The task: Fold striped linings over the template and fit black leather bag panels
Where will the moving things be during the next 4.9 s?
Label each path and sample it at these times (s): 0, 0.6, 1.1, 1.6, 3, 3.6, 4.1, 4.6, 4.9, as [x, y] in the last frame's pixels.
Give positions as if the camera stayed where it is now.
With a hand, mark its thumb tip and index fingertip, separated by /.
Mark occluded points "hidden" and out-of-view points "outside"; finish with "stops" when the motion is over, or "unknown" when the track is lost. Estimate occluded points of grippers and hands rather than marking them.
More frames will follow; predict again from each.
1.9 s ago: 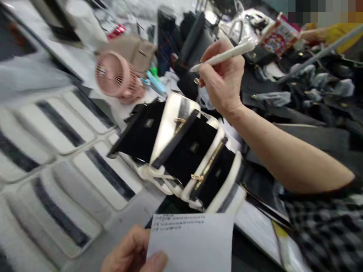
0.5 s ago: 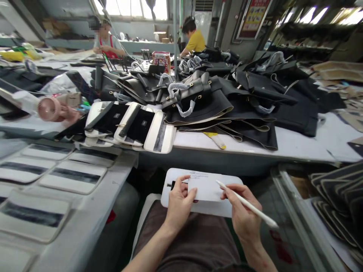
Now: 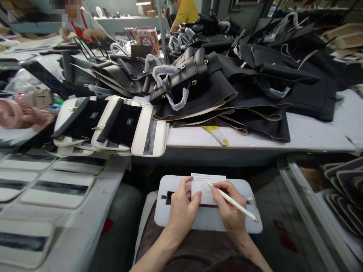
white pen: [233, 202] [231, 202] [233, 202] [232, 202] [228, 199] [225, 198] stops

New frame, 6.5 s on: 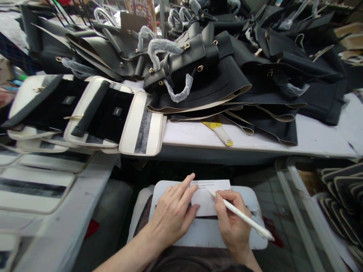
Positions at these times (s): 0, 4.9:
left hand: [194, 204]/[197, 187] [64, 180]/[75, 168]
right hand: [220, 198]/[220, 199] [17, 52]/[25, 54]

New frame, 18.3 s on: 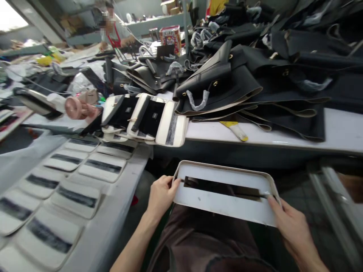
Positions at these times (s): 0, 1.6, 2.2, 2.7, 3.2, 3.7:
pale slotted template board: [225, 193] [218, 190] [179, 162] stops
cream lining with black stripe: [226, 167] [219, 165] [181, 159] stops
cream lining with black stripe: [172, 125] [172, 125] [172, 125] [168, 128] [172, 128] [166, 119]
black leather bag panel with wrapped handle: [218, 85] [218, 85] [218, 85] [218, 85] [218, 85] [213, 80]
left hand: [176, 180]/[174, 189] [178, 186]/[176, 183] [162, 169]/[163, 169] [155, 146]/[150, 136] [161, 130]/[160, 132] [153, 121]/[153, 123]

